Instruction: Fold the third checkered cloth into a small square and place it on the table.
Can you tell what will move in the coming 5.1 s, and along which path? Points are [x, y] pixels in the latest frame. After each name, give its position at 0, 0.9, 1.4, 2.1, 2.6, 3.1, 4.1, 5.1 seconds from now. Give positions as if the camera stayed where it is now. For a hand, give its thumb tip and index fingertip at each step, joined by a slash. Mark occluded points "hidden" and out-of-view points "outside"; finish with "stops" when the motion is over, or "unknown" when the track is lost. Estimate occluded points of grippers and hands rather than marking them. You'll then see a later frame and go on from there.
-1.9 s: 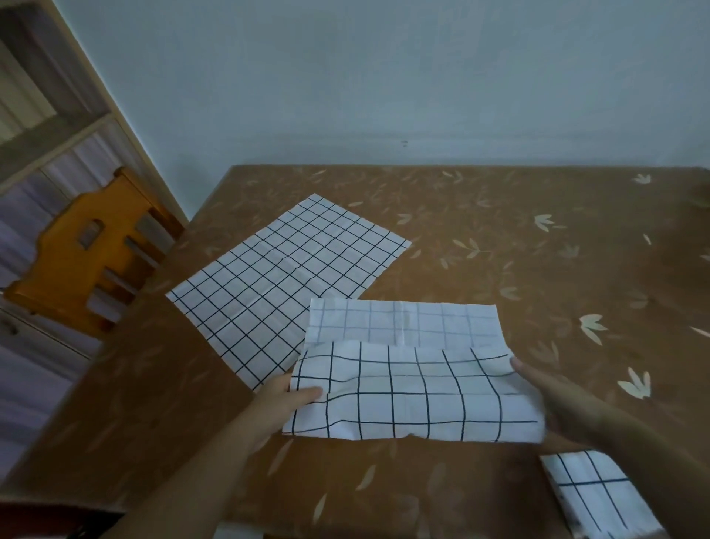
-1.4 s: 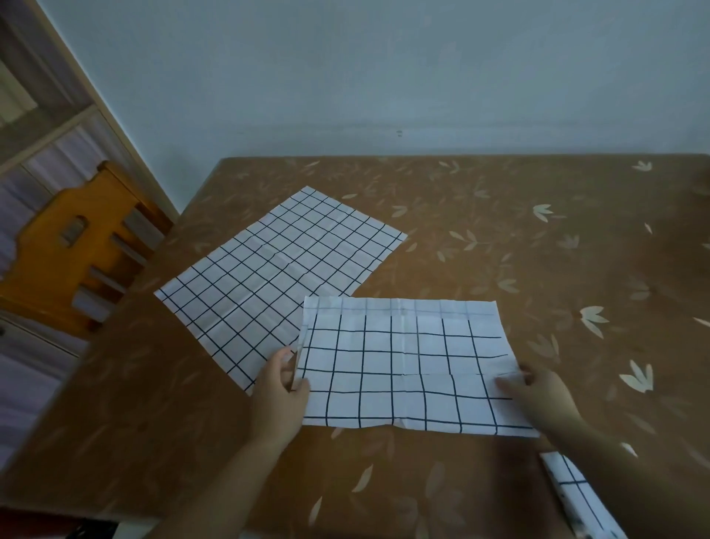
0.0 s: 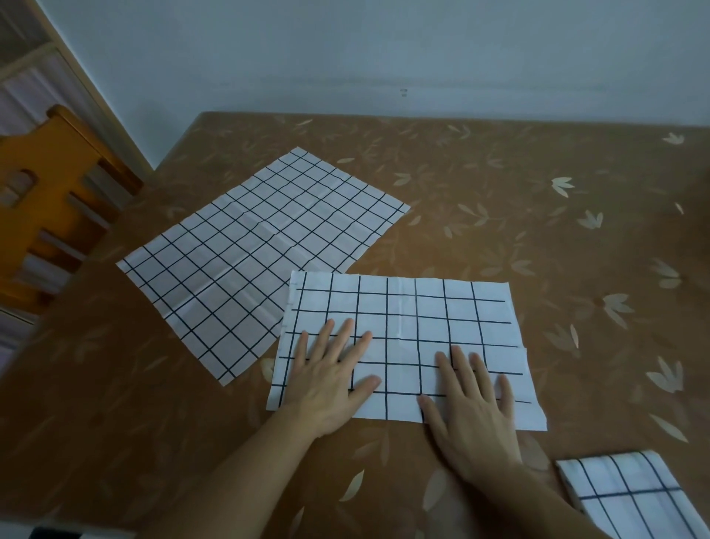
white checkered cloth: [405, 348] [405, 348] [405, 348] [405, 348] [405, 348] [383, 437] [425, 396] [390, 455]
left hand: [378, 373]/[369, 325] [374, 385]/[370, 334] [359, 385]/[353, 337] [464, 439]/[450, 380] [477, 444]/[460, 380] outside/[446, 537] [342, 381]/[361, 392] [305, 495]/[309, 520]
right hand: [426, 393]/[441, 348] [374, 381]/[384, 348] [465, 387]/[474, 341] [477, 430]/[480, 366] [504, 436]/[512, 433] outside/[482, 486] outside/[510, 536] outside/[471, 498]

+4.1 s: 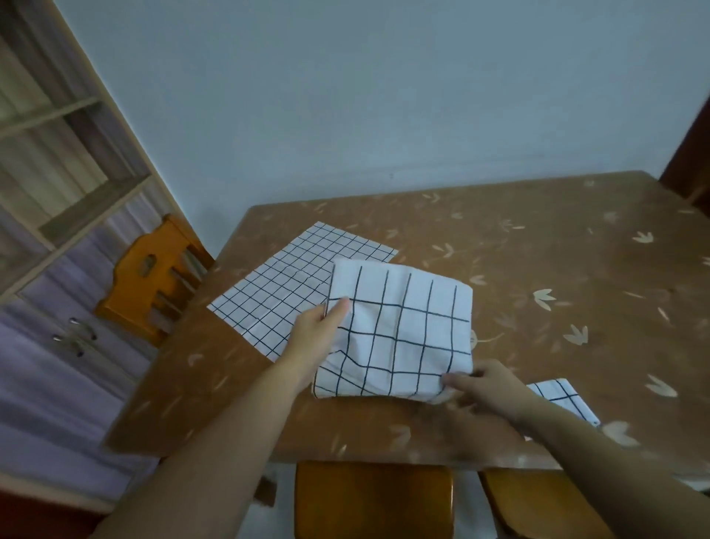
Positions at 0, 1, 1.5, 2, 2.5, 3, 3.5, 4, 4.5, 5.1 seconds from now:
white checkered cloth: [397, 331] [392, 395] [401, 397] [397, 396] [400, 399] [399, 394] [399, 394] [399, 394] [403, 385] [425, 389]
left hand: [349, 301]/[358, 309] [340, 412]/[344, 424] [341, 409]/[339, 411] [340, 409]/[338, 387] [372, 407]/[373, 383] [393, 416]/[387, 377] [355, 411]/[349, 376] [371, 439]/[375, 422] [373, 448]/[374, 423] [399, 441]/[406, 410]
right hand: [443, 380]/[441, 385] [432, 432]/[440, 404] [440, 415]/[450, 441] [440, 415]/[447, 427] [442, 412]/[446, 420] [375, 399]/[386, 376] [410, 424]/[423, 388] [398, 438]/[388, 425] [407, 427]/[404, 420] [450, 428]/[439, 414]

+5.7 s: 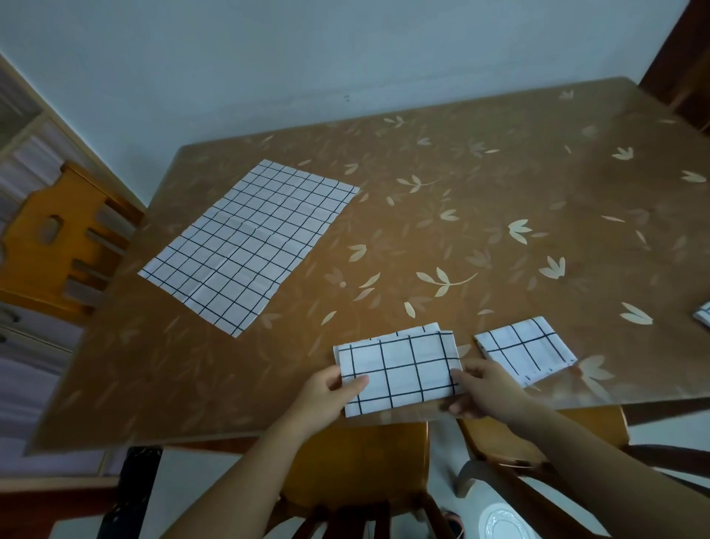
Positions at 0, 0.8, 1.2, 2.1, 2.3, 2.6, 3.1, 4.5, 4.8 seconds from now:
white checkered cloth: [399, 370] [396, 363] [397, 359] [397, 359] [399, 359] [398, 360] [412, 336] [397, 339] [391, 355]
left hand: [367, 376]/[370, 372] [398, 378]/[393, 359] [409, 373]/[402, 336] [376, 381]/[366, 337] [375, 382]/[365, 337] [377, 381]/[364, 338] [393, 351]/[398, 339] [373, 317]/[377, 317] [365, 329]/[364, 325]
right hand: [452, 370]/[445, 380] [436, 352]/[447, 373] [439, 340]/[450, 348] [439, 373]/[450, 342] [435, 375]/[446, 365] [433, 358]/[450, 346] [435, 284]/[427, 263] [431, 311]/[419, 299] [418, 323]/[432, 341]

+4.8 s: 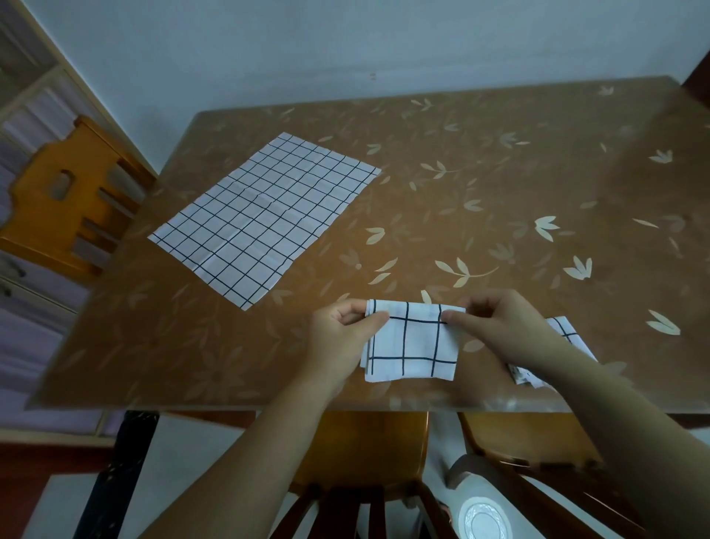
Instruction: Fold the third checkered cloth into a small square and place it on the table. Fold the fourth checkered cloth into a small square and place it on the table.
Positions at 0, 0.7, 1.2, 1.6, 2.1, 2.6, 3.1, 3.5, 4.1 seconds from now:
white checkered cloth: [413, 341] [409, 355] [409, 355] [362, 367] [286, 356] [300, 354] [284, 350] stops
left hand: [385, 312]/[385, 308] [414, 369]/[403, 327] [402, 372]/[385, 319] [348, 365]/[351, 360] [263, 362]/[273, 361] [278, 367]/[274, 348] [197, 331]/[210, 307] [89, 295]/[111, 275] [139, 209]/[159, 194]
right hand: [442, 311]/[455, 331] [412, 362]/[418, 329] [427, 358]/[427, 327] [361, 345]/[361, 344] [304, 367]/[299, 355] [325, 354]/[328, 350] [232, 319]/[255, 294] [131, 305]/[165, 272] [200, 232]/[236, 217]

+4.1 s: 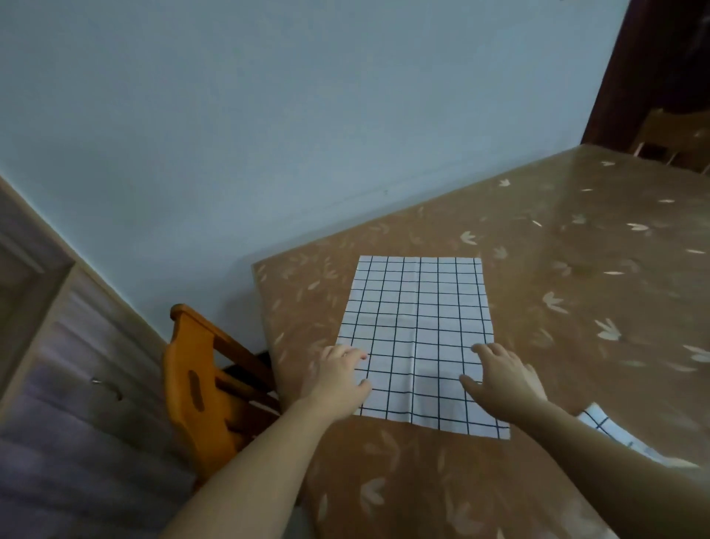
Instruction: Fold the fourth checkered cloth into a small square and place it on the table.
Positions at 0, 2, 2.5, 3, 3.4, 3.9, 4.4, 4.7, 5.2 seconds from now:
white checkered cloth: [418, 337] [404, 422] [412, 400] [420, 377] [427, 360] [449, 386] [423, 417] [384, 396] [369, 412]
left hand: [367, 373]/[367, 350] [390, 399]/[389, 394] unknown
right hand: [457, 369]/[470, 340] [411, 367]/[410, 396] unknown

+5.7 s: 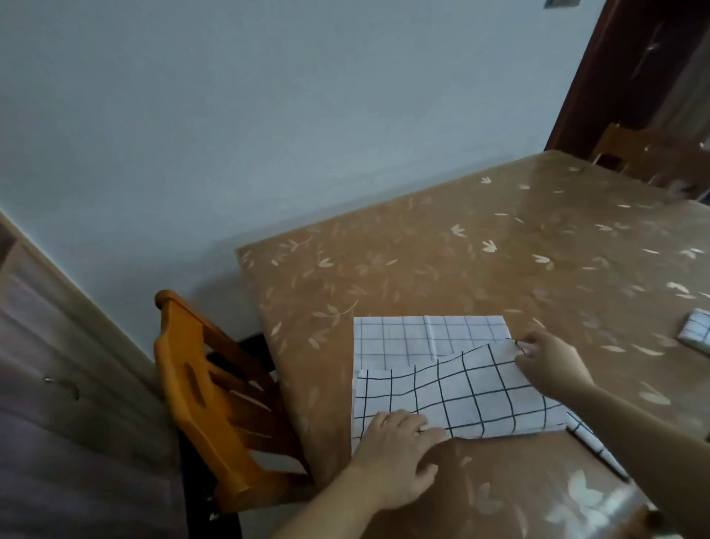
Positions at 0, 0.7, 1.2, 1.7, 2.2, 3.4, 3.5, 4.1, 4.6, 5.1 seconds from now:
white checkered cloth: [444, 380] [440, 345] [440, 345] [440, 345] [440, 345] [440, 345] [440, 345] [439, 349] [407, 359] [419, 399]
left hand: [436, 462]/[445, 427] [429, 386]/[418, 357] [426, 375]/[414, 342] [426, 369]/[412, 335] [427, 379]/[420, 357] [397, 368]/[394, 351] [396, 370]/[396, 355] [436, 381]/[432, 364] [413, 405]/[413, 417] [370, 416]/[375, 410]
right hand: [522, 358]/[517, 352] [453, 378]/[456, 353] [446, 360]/[449, 332] [442, 351]/[442, 326] [430, 376]/[426, 355] [483, 364]/[482, 337] [489, 382]/[486, 348] [516, 399]/[521, 394] [450, 434]/[436, 388] [466, 413]/[455, 402]

